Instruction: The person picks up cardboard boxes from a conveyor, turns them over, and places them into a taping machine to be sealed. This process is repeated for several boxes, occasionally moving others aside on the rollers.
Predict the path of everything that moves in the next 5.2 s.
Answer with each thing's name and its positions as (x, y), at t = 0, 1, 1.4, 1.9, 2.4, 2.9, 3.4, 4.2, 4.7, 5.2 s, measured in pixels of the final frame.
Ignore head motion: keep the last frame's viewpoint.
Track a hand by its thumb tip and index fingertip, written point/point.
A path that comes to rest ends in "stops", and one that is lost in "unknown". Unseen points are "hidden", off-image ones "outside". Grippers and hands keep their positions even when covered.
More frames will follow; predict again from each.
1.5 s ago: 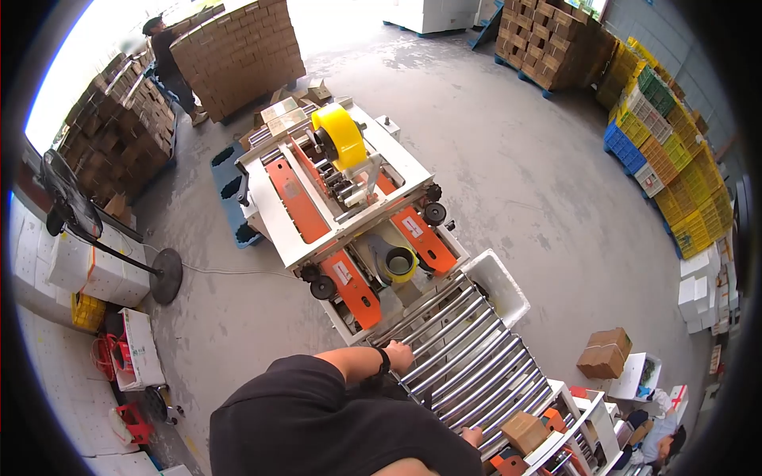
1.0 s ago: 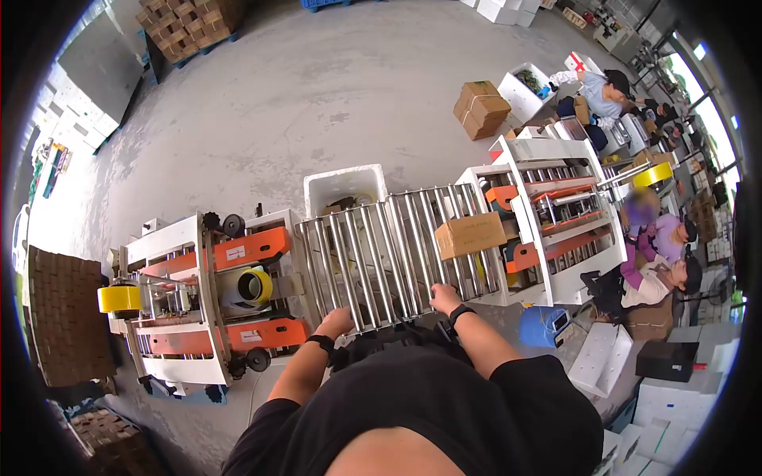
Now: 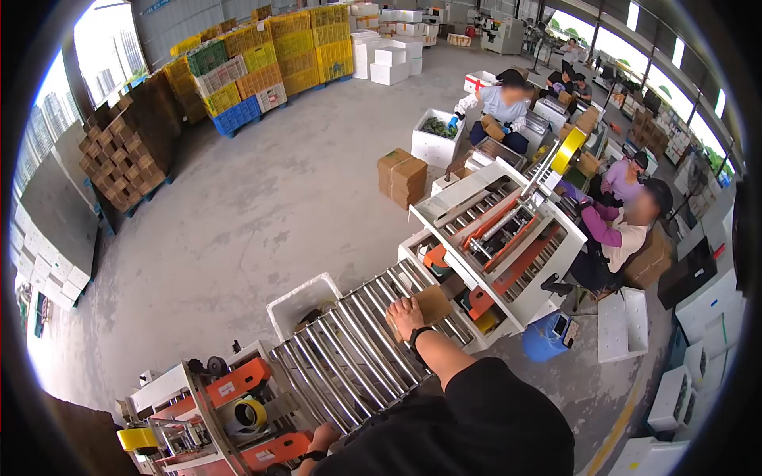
small brown cardboard box with green print: (419, 312) (336, 374) (304, 394) (271, 401) hidden hidden hidden hidden hidden hidden
small brown cardboard box with green print: hidden hidden (396, 316) (396, 316) (396, 316) (396, 316) (388, 319) (328, 379) (271, 399) hidden
left hand: (341, 431)/(332, 428) (355, 413)/(350, 390) (348, 416)/(338, 396) (319, 420)/(304, 401) (317, 433)/(304, 415) (340, 426)/(335, 415) (372, 405)/(357, 392) (361, 413)/(346, 394) (325, 424)/(303, 411) (330, 431)/(316, 418)
right hand: (398, 316)/(393, 303) (365, 370)/(370, 339) (340, 380)/(328, 357) (300, 384)/(296, 361) (311, 393)/(309, 379) (403, 348)/(399, 322) (416, 328)/(386, 303) (357, 370)/(357, 354) (294, 384)/(287, 369) (332, 377)/(325, 368)

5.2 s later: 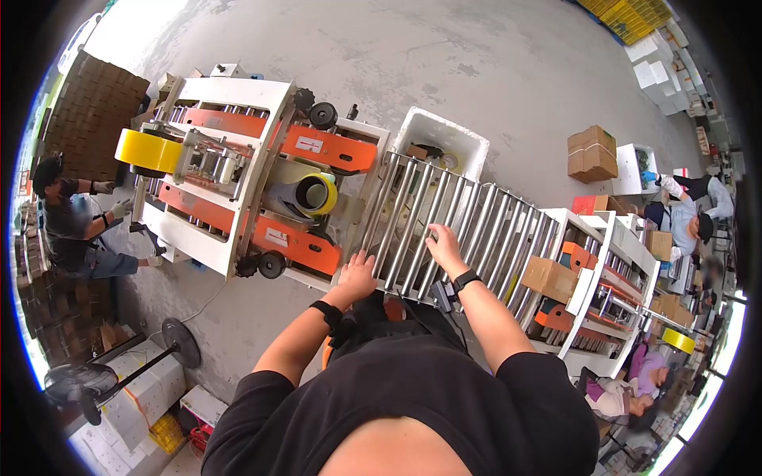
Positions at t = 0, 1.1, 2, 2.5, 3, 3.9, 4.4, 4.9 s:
small brown cardboard box with green print: (550, 278) (470, 283) (397, 220) (335, 200) hidden hidden hidden hidden
left hand: (371, 281)/(371, 257) (397, 284)/(399, 262) (383, 264)/(391, 238) (362, 263)/(356, 238) (368, 274)/(368, 251) (369, 282)/(366, 288) (371, 269)/(368, 266) (369, 272)/(367, 271)
right hand: (427, 240)/(430, 227) (455, 294)/(443, 252) (420, 233)/(434, 214) (370, 203)/(374, 176) (457, 273)/(461, 265) (471, 297)/(485, 278) (478, 294)/(488, 280) (479, 289)/(484, 278)

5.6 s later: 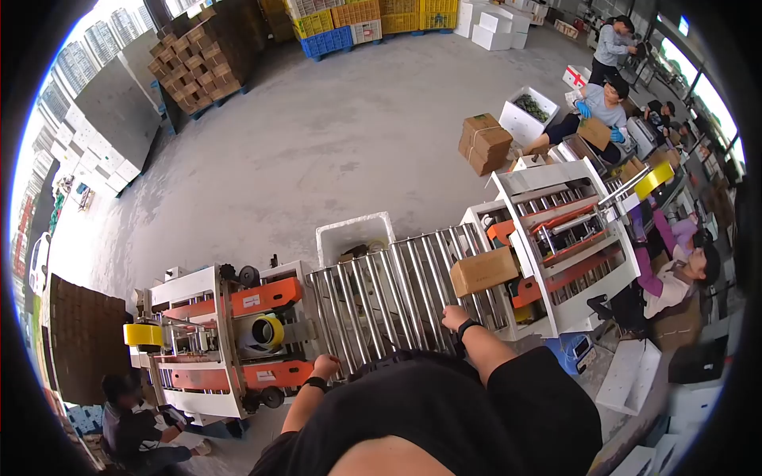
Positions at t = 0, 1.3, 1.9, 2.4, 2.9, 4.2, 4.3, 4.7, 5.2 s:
small brown cardboard box with green print: (483, 271) (371, 325) (345, 328) (323, 327) (274, 331) hidden hidden hidden hidden
small brown cardboard box with green print: hidden hidden (474, 275) (474, 275) (474, 275) (417, 305) (396, 312) (353, 316) (330, 319)
left hand: (336, 366)/(338, 363) (348, 363)/(349, 351) (348, 365)/(343, 345) (338, 367)/(330, 345) (319, 362)/(307, 346) (353, 371)/(348, 358) (351, 368)/(341, 352) (351, 360)/(345, 337) (341, 356)/(332, 335)
right hand: (442, 318)/(442, 314) (392, 310)/(386, 288) (361, 319)/(377, 310) (338, 315)/(349, 302) (318, 323)/(318, 309) (416, 327)/(384, 306) (396, 340)/(360, 327) (370, 309)/(362, 283) (348, 311)/(355, 297)

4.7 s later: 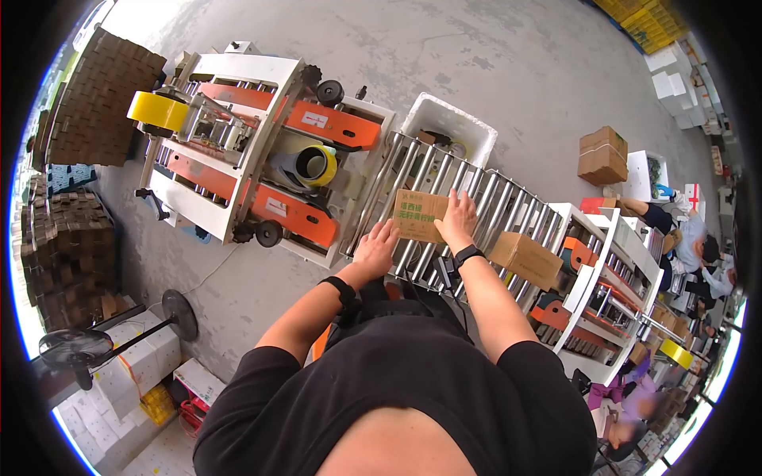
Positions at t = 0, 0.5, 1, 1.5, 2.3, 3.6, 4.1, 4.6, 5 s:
small brown cardboard box with green print: (423, 217) (393, 198) (328, 173) hidden hidden hidden hidden hidden hidden
small brown cardboard box with green print: (525, 259) (525, 259) (525, 259) (523, 258) (404, 238) (381, 198) (313, 169) hidden hidden
small brown cardboard box with green print: hidden hidden hidden hidden (544, 270) (544, 270) (544, 270) (533, 263) (473, 249)
left hand: (386, 256)/(396, 228) (377, 243)/(382, 215) (362, 237)/(357, 210) (370, 257)/(372, 247) (376, 257)/(381, 230) (364, 240)/(368, 215) (363, 252)/(362, 232) (374, 260)/(378, 247) (380, 263)/(383, 244)
right hand: (439, 219)/(453, 190) (413, 202)/(430, 194) (359, 182)/(367, 162) (507, 276)/(535, 238) (413, 226)/(414, 198) (404, 202)/(417, 191) (388, 189)/(397, 169) (519, 283)/(536, 239) (452, 267)/(450, 221)

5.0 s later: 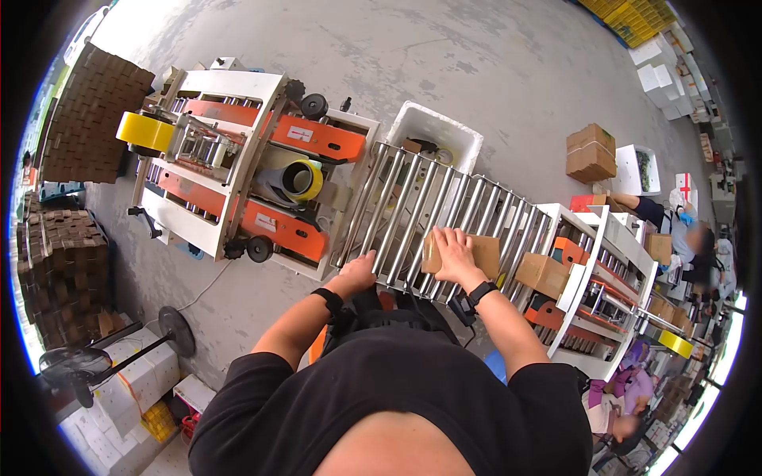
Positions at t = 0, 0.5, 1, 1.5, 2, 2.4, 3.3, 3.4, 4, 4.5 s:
small brown cardboard box with green print: (461, 256) (414, 213) (394, 205) (319, 186) hidden hidden hidden hidden hidden hidden
small brown cardboard box with green print: (543, 275) (543, 275) (543, 275) (543, 275) (482, 263) (495, 290) (359, 252) (368, 241) (325, 207) (246, 172)
left hand: (370, 273)/(372, 255) (380, 265)/(391, 240) (379, 250)/(388, 224) (335, 253)/(330, 225) (358, 270)/(362, 256) (365, 272)/(366, 264) (372, 274)/(380, 247) (381, 267)/(391, 242) (376, 254)/(383, 233) (338, 245)/(336, 220)
right hand: (441, 275)/(437, 229) (440, 224)/(455, 197) (418, 203)/(434, 209) (345, 189)/(363, 170) (495, 260)/(524, 235) (510, 293)/(518, 245) (430, 236)/(442, 215) (429, 236)/(442, 234) (417, 224)/(438, 216) (354, 190)/(358, 170)

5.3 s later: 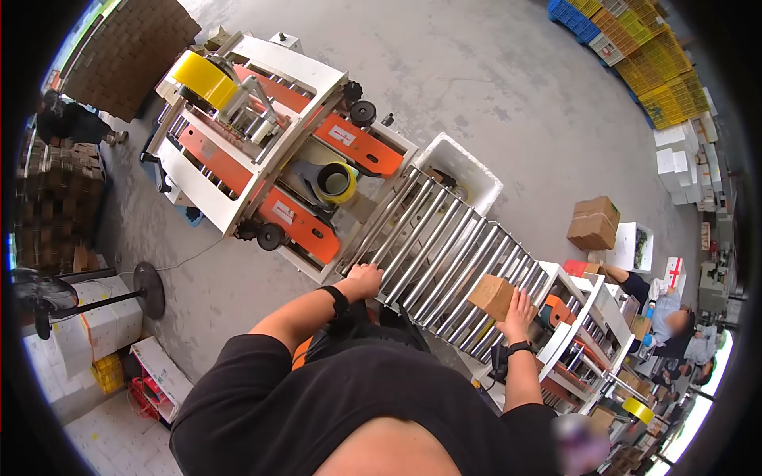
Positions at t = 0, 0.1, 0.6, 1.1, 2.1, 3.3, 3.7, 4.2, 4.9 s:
small brown cardboard box with green print: (501, 301) (500, 296) (406, 276) (420, 265) (379, 223) hidden hidden hidden hidden
small brown cardboard box with green print: hidden hidden hidden (534, 332) (534, 332) (514, 307) (454, 292) (425, 265) (355, 200)
left hand: (374, 287)/(376, 280) (375, 288)/(378, 283) (382, 287)/(393, 262) (394, 284)/(404, 265) (361, 267)/(364, 241) (381, 293)/(385, 284) (389, 285)/(396, 262) (385, 292)/(397, 271) (353, 256)/(353, 230)
right hand: (497, 323)/(518, 288) (496, 316)/(518, 280) (419, 277)/(423, 243) (430, 266)/(450, 268) (396, 219)/(412, 205) (503, 321)/(529, 291) (445, 307)/(455, 265) (436, 267)/(465, 250) (375, 215)/(389, 188)

